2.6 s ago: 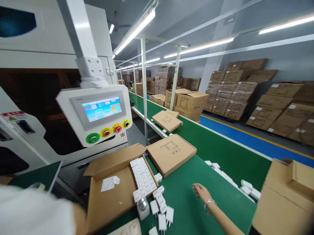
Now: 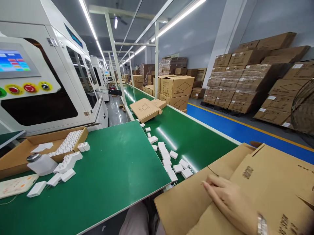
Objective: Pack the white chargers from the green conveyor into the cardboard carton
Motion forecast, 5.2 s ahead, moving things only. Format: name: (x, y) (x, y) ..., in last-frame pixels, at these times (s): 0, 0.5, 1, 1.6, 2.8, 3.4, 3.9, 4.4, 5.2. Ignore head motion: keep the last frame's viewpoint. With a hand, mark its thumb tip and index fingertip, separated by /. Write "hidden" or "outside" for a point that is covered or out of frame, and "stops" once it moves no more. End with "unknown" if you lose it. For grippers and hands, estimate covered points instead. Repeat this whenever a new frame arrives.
shallow cardboard carton with hinged lid: (265, 199) (252, 215) (245, 215) stops
pair of white USB chargers: hidden hidden hidden (181, 159) (187, 205) (188, 206) outside hidden hidden
pair of white USB chargers: hidden hidden (187, 171) (189, 161) (207, 218) (213, 218) hidden hidden hidden

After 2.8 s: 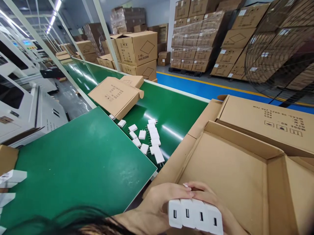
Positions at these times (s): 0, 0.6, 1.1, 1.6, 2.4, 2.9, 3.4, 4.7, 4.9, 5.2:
pair of white USB chargers: (182, 213) (183, 207) outside hidden hidden hidden hidden hidden hidden hidden
pair of white USB chargers: (208, 219) (213, 210) hidden hidden hidden hidden hidden hidden hidden hidden
pair of white USB chargers: hidden hidden hidden hidden (159, 143) (162, 147) (169, 146) (182, 191) (183, 192) (185, 196)
pair of white USB chargers: hidden hidden hidden hidden (172, 143) (174, 142) hidden (209, 208) (218, 210) (222, 214)
left hand: (193, 227)/(197, 201) (185, 214)/(196, 194) outside (178, 169)/(178, 170) (155, 147)/(160, 142) (155, 147)/(165, 149) (165, 150)/(170, 146) (190, 205)/(188, 181) (190, 208)/(189, 183) (195, 219)/(194, 188)
right hand: (194, 228)/(191, 198) (201, 214)/(196, 191) unknown

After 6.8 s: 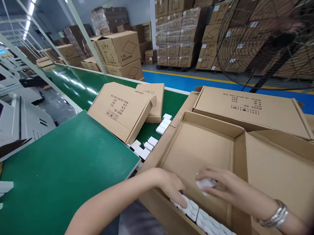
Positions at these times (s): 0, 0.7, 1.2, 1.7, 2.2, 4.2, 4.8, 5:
flat printed cardboard box: (122, 110) (119, 114) (121, 111) (111, 102) (48, 157) (49, 166) stops
flat printed cardboard box: (154, 98) (154, 98) (154, 98) (147, 101) (138, 103) (26, 148) stops
pair of white USB chargers: (183, 199) (174, 193) stops
pair of white USB chargers: hidden hidden hidden (163, 132) (163, 132) (164, 128) (162, 128) (162, 125)
right hand: (200, 189)/(195, 188) (166, 157)/(168, 165) (161, 115)/(163, 113) (157, 116)/(159, 115) (161, 109)/(173, 107) (163, 126)/(163, 124) (159, 131)/(160, 128) (158, 127)/(159, 124)

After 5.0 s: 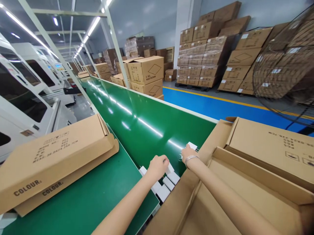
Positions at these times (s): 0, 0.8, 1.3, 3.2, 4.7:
pair of white USB chargers: (184, 155) (245, 208) outside hidden hidden
pair of white USB chargers: (168, 168) (181, 179) (178, 164) outside outside
pair of white USB chargers: hidden hidden hidden (174, 190) (177, 182)
left hand: (164, 162)/(167, 163) (175, 186)/(179, 177) (178, 171)/(175, 163) outside (170, 185)/(179, 186)
right hand: (179, 157)/(181, 153) (250, 204)/(240, 201) outside unknown

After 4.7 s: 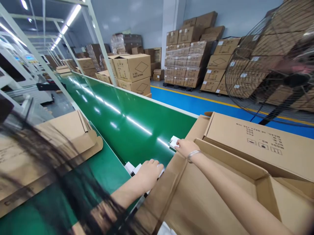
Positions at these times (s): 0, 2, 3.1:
pair of white USB chargers: (159, 172) (168, 206) (170, 219)
pair of white USB chargers: (175, 142) (199, 219) outside
left hand: (153, 176)/(162, 176) (183, 228)/(183, 202) outside/(184, 214)
right hand: (175, 147)/(177, 147) (187, 229)/(186, 204) outside/(189, 217)

